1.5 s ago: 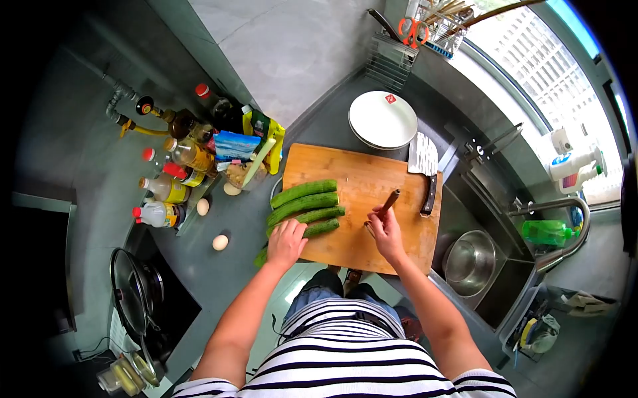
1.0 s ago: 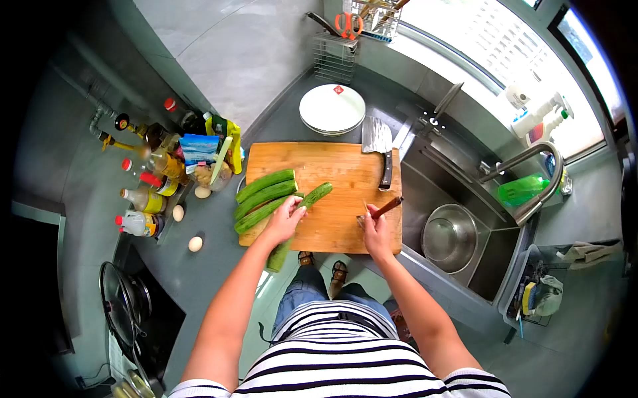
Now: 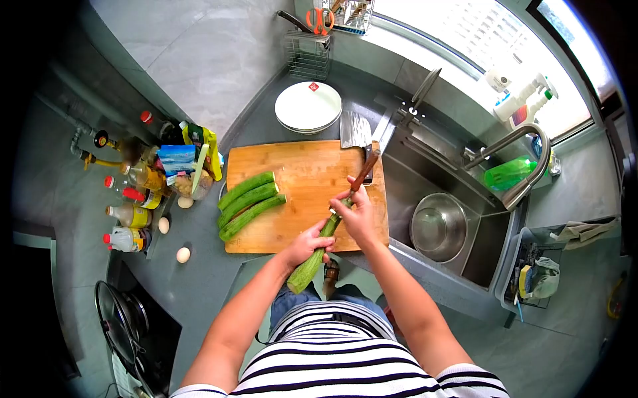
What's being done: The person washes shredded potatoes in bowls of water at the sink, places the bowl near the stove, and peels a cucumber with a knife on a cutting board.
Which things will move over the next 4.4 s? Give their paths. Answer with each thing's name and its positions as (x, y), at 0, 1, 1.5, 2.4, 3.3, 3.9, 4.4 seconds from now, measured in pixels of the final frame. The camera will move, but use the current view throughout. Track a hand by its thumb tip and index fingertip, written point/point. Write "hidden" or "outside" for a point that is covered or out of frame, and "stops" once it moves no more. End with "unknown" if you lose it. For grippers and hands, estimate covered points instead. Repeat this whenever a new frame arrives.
long green gourd: (323, 239) (310, 228) (320, 238) (319, 234) (323, 235) (319, 233) (319, 226)
wooden-handled peeler knife: (358, 181) (380, 179) (367, 169) (373, 164) (352, 176) (363, 160) (358, 171)
left hand: (333, 240)/(336, 217) (319, 227)/(315, 206) (324, 244)/(335, 213) (320, 245)/(334, 220) (328, 234)/(339, 224) (319, 236)/(330, 226) (330, 226)/(328, 202)
right hand: (333, 202)/(338, 199) (352, 193)/(353, 193) (341, 182)/(343, 181) (350, 174)/(351, 174) (329, 202)/(333, 196) (341, 175)/(343, 174) (333, 198)/(336, 195)

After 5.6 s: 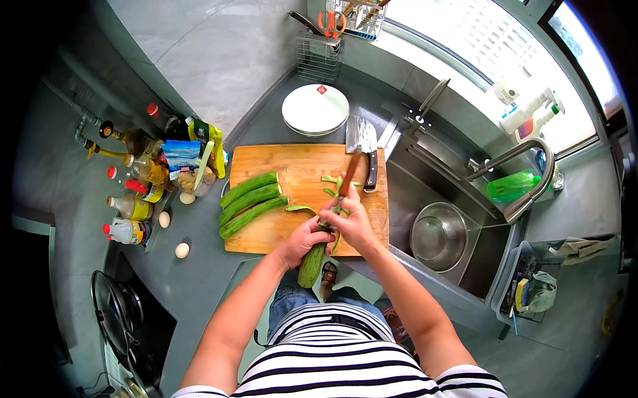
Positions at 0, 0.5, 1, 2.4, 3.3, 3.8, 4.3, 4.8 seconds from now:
long green gourd: (322, 237) (313, 233) (317, 235) (301, 236) (310, 238) (305, 231) (308, 226) (316, 228)
wooden-handled peeler knife: (345, 185) (382, 158) (371, 166) (381, 166) (370, 167) (375, 165) (366, 171) (377, 162)
left hand: (333, 238)/(339, 214) (319, 248)/(328, 221) (322, 248)/(330, 220) (305, 246)/(317, 224) (310, 247)/(328, 223) (309, 235)/(315, 220) (307, 227)/(313, 213) (320, 242)/(323, 213)
right hand: (323, 215)/(326, 208) (360, 174)/(362, 173) (346, 179)/(346, 180) (358, 171)/(360, 173) (344, 175)/(346, 174) (347, 173)/(348, 173) (337, 189)/(339, 187) (349, 170)/(349, 169)

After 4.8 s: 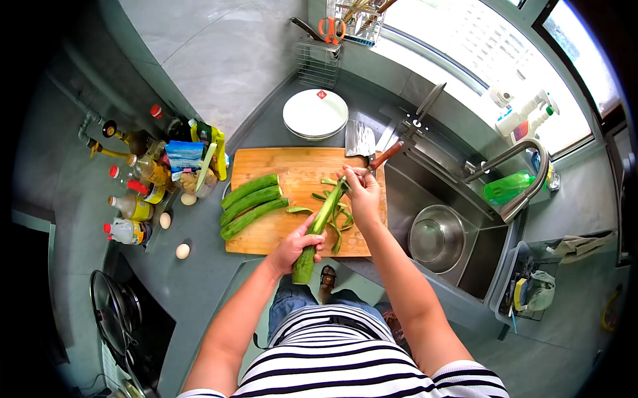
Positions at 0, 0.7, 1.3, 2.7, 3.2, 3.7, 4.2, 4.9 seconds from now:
long green gourd: (317, 227) (310, 221) (319, 225) (320, 208) (314, 183) (309, 213) (301, 214) (309, 212)
wooden-handled peeler knife: (376, 163) (372, 166) (376, 156) (386, 175) (380, 173) (340, 156) (358, 152) (337, 173)
left hand: (321, 240)/(324, 213) (311, 230)/(317, 209) (314, 230)/(327, 224) (319, 213)/(328, 200) (279, 165)/(333, 174) (323, 203)/(332, 189) (319, 210)/(324, 200) (322, 223)/(333, 191)
right hand: (349, 171)/(348, 171) (356, 180)/(360, 178) (350, 166)/(351, 164) (360, 188)/(360, 188) (368, 175)/(364, 175) (316, 180)/(322, 177) (331, 163)/(333, 162) (312, 195)/(316, 191)

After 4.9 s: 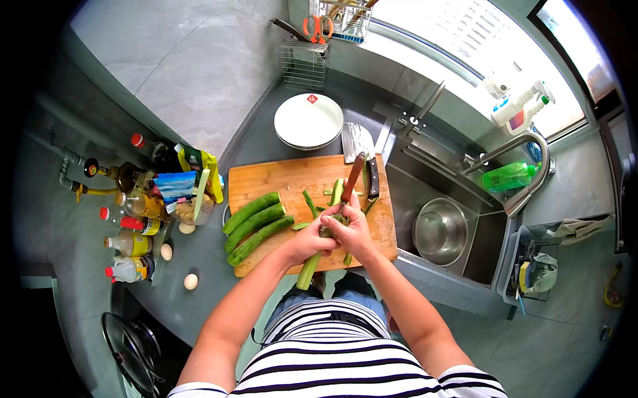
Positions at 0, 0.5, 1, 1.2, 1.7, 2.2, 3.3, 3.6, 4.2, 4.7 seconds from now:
long green gourd: (322, 235) (324, 236) (322, 232) (325, 237) (317, 237) (317, 234) (314, 235) (317, 239) (316, 238) (308, 238)
wooden-handled peeler knife: (347, 192) (383, 168) (347, 190) (365, 174) (387, 169) (391, 184) (383, 184) (355, 200) (380, 181) (387, 189)
left hand: (337, 246)/(342, 209) (339, 249)/(333, 218) (339, 242)/(341, 205) (339, 250)/(344, 212) (329, 256)/(329, 220) (327, 247)/(322, 209) (327, 244)/(325, 221) (334, 248)/(339, 214) (330, 256)/(338, 230) (319, 259)/(328, 234)
right hand: (324, 219)/(327, 214) (359, 176)/(360, 177) (324, 219)/(326, 214) (339, 192)/(340, 191) (364, 175)/(365, 177) (359, 192)/(361, 194) (353, 192)/(354, 194) (326, 225)/(327, 218) (356, 183)/(354, 185) (361, 187)/(361, 190)

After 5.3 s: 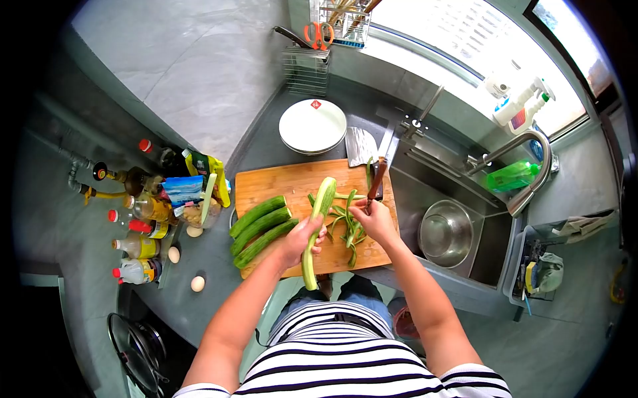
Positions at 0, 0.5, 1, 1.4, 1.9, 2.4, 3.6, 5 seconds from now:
wooden-handled peeler knife: (374, 187) (357, 191) (392, 185) (388, 195) (386, 186) (376, 190) (355, 188) (387, 184)
left hand: (319, 214)/(331, 215) (300, 200)/(345, 219) (305, 214)/(341, 228) (324, 220)/(332, 222) (324, 220)/(332, 223) (324, 228)/(333, 224) (313, 201)/(330, 230) (309, 217)/(323, 225)
right hand: (354, 207)/(356, 209) (328, 210)/(329, 206) (365, 185)/(365, 186) (350, 197)/(357, 192) (347, 196)/(349, 196) (357, 180)/(352, 183) (327, 201)/(329, 199) (359, 194)/(358, 195)

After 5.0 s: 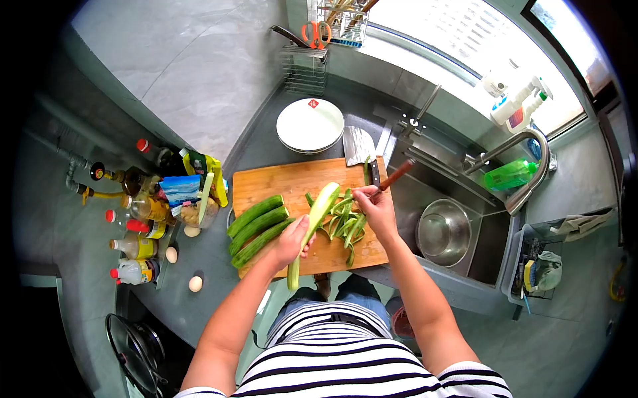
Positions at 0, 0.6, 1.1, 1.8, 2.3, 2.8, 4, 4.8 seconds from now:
wooden-handled peeler knife: (385, 183) (385, 183) (384, 184) (369, 182) (384, 179) (390, 183) (366, 181) (370, 175)
left hand: (306, 216)/(321, 224) (313, 219)/(331, 230) (306, 213)/(327, 221) (319, 209)/(340, 220) (311, 213)/(335, 223) (306, 213)/(327, 220) (317, 210)/(335, 222) (304, 205)/(338, 217)
right hand: (356, 193)/(356, 194) (359, 179)/(356, 179) (352, 194)/(354, 194) (337, 193)/(338, 190) (355, 179)/(353, 181) (359, 187)/(360, 189) (340, 189)/(340, 189) (341, 183)/(340, 184)

